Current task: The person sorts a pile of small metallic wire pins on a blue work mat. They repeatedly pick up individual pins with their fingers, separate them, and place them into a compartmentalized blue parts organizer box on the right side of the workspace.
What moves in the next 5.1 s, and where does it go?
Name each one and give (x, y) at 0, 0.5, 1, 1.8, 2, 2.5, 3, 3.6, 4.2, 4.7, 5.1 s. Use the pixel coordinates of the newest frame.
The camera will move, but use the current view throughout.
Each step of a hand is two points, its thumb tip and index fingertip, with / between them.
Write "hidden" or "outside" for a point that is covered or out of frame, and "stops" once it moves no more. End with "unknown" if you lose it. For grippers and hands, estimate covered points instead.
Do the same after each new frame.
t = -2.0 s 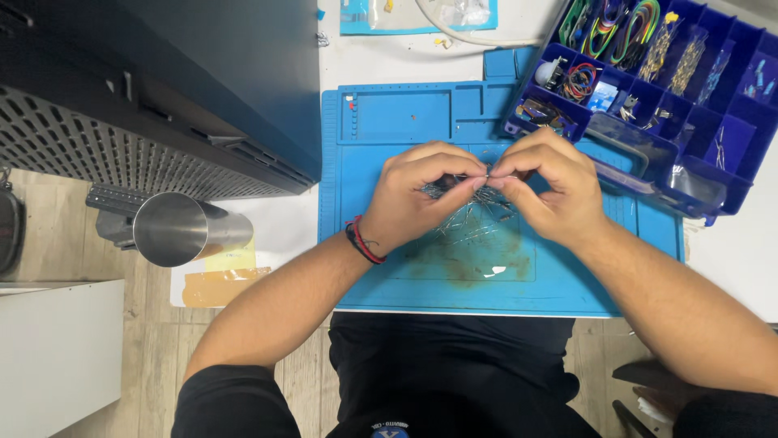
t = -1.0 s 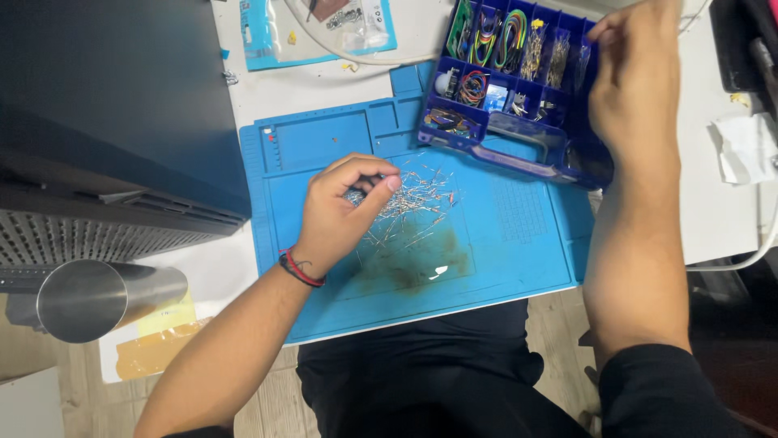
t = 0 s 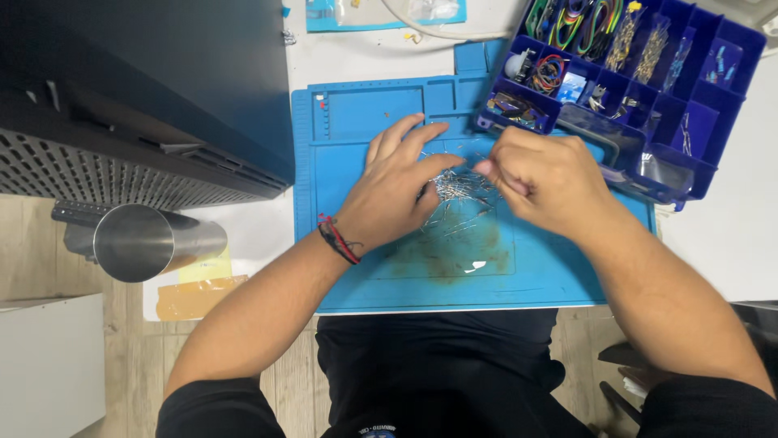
small metal wire pin: hidden hidden hidden (458, 172) (458, 172) (463, 171) (467, 178) (467, 186) (470, 194) stops
left hand: (427, 186)/(455, 165) (431, 178)/(433, 175) (418, 177)/(429, 177) (448, 174)/(451, 171) (450, 174)/(453, 170) (451, 174)/(454, 165) (456, 177)/(454, 172) (459, 184)/(452, 182) (462, 190)/(457, 188) stops
right hand: (481, 158)/(532, 190) (470, 181)/(467, 168) (461, 194)/(458, 182) (467, 173)/(463, 172) (468, 171)/(466, 171) (470, 167)/(472, 169) (470, 176)/(476, 178) (468, 182)/(473, 185) (465, 192)/(473, 192) stops

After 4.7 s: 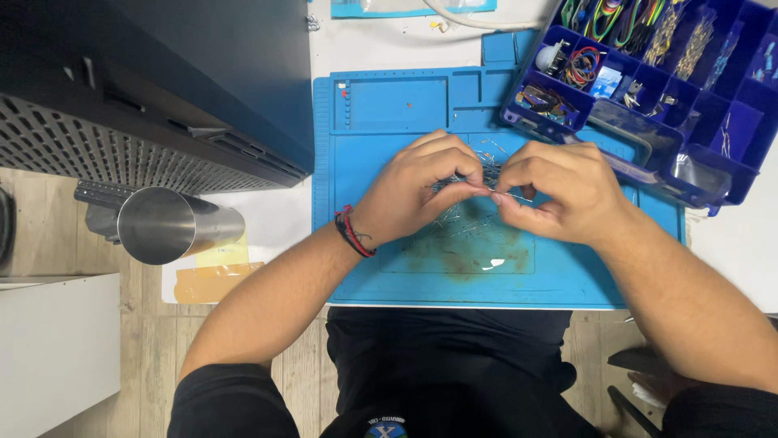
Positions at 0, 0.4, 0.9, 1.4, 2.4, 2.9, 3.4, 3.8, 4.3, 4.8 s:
small metal wire pin: (492, 191) (491, 190) (493, 183) (495, 180) (493, 171) (491, 172) (492, 176) stops
left hand: (486, 189)/(481, 187) (486, 189)/(484, 186) (485, 186)/(483, 182) (484, 185)/(495, 183) (476, 171)/(483, 167) (478, 174)/(487, 169) (480, 178)/(489, 172) (481, 179)/(485, 173) (483, 184)/(486, 183) (482, 182)/(490, 180)
right hand: (489, 189)/(498, 192) (490, 187)/(497, 193) (493, 179)/(500, 184) (493, 178)/(502, 180) (496, 168)/(498, 170) (497, 168)/(498, 169) (500, 171)/(503, 172) (492, 174)/(495, 174) stops

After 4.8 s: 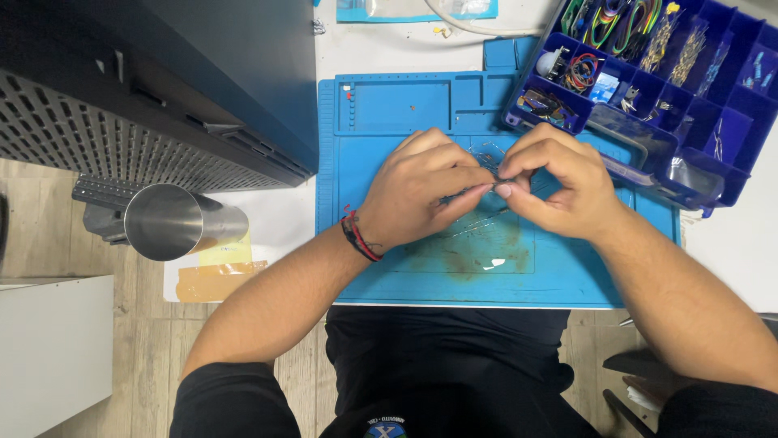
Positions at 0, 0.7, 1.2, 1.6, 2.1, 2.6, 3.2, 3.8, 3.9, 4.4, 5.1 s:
small metal wire pin: (496, 183) (498, 185) (498, 184) (504, 178) (503, 179) (500, 180) (541, 154) hidden hidden hidden hidden
left hand: (486, 182)/(494, 180) (486, 181)/(494, 177) (487, 180)/(492, 179) (487, 181)/(494, 181) (489, 184)/(495, 182) (489, 185)/(496, 177) (489, 179)/(489, 175) (491, 179)/(489, 179) (491, 179)/(489, 177) (457, 184)/(475, 161) (482, 181)/(474, 184)
right hand: (495, 181)/(503, 177) (496, 188)/(507, 187) (496, 187)/(506, 189) (501, 181)/(510, 182) (499, 181)/(508, 181) (495, 183)/(502, 175) (541, 153)/(548, 155) (753, 31)/(777, 11) outside (557, 129)/(555, 112) (501, 189)/(493, 167)

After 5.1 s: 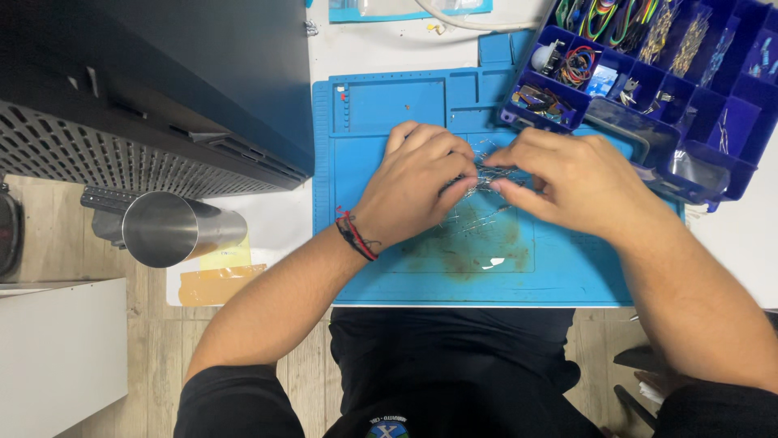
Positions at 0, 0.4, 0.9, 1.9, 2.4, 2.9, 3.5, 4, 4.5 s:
left hand: (476, 180)/(469, 183) (475, 175)/(476, 170) (474, 169)/(478, 166) (477, 178)/(481, 178) (483, 180)/(483, 167) (481, 179)/(488, 175) (481, 177)/(488, 172) (484, 179)/(491, 175) (483, 183)/(480, 179)
right hand: (497, 187)/(489, 164) (488, 170)/(493, 169) (493, 167)/(494, 165) (487, 178)/(494, 181) (495, 172)/(497, 176) (492, 176)/(496, 179) stops

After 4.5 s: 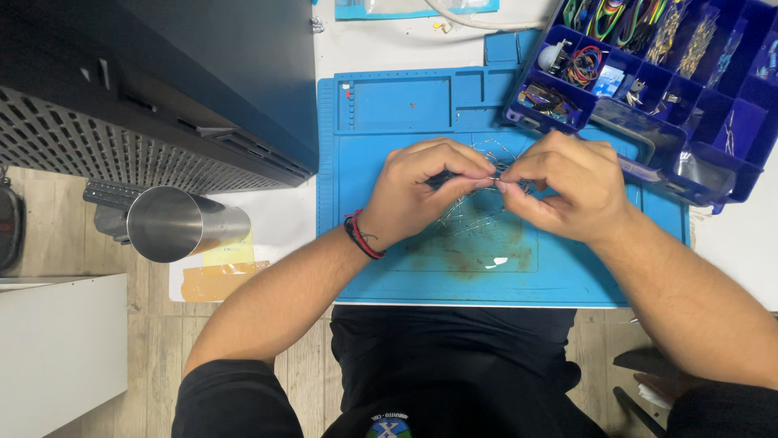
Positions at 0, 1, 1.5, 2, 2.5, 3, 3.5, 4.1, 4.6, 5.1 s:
left hand: (488, 182)/(486, 178) (492, 187)/(498, 174) (489, 185)/(497, 179) (491, 180)/(497, 159) (484, 170)/(492, 165) stops
right hand: (494, 175)/(504, 180) (497, 174)/(506, 179) (496, 179)/(504, 180) (501, 164)/(507, 165) (498, 163)/(500, 165) (496, 161)/(498, 158) (497, 165)/(496, 166) (524, 149)/(523, 139) (495, 161)/(493, 161) (509, 161)/(509, 138)

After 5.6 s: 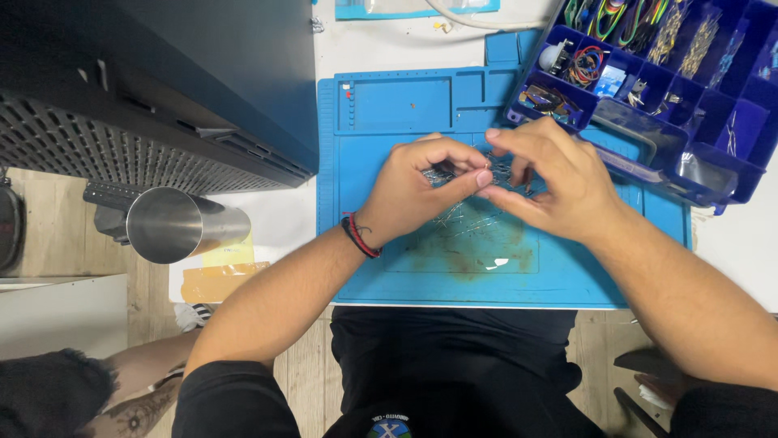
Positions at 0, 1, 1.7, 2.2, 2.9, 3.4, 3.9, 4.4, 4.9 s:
small metal wire pin: (490, 169) (488, 165) (488, 163) (742, 15) hidden hidden hidden hidden hidden
left hand: (486, 175)/(486, 169) (484, 172)/(488, 172) (481, 161)/(488, 166) (478, 157)/(481, 173) (474, 156)/(475, 170) (442, 179)/(469, 154) (446, 172)/(461, 153) (447, 154)/(442, 160) (479, 167)/(482, 165)
right hand: (483, 182)/(489, 133) (482, 185)/(486, 132) (486, 182)/(491, 133) (719, 36)/outside (760, 21)/outside (644, 151)/(691, 163) (575, 142)/(591, 127) (565, 140)/(574, 129) (510, 171)/(515, 149)

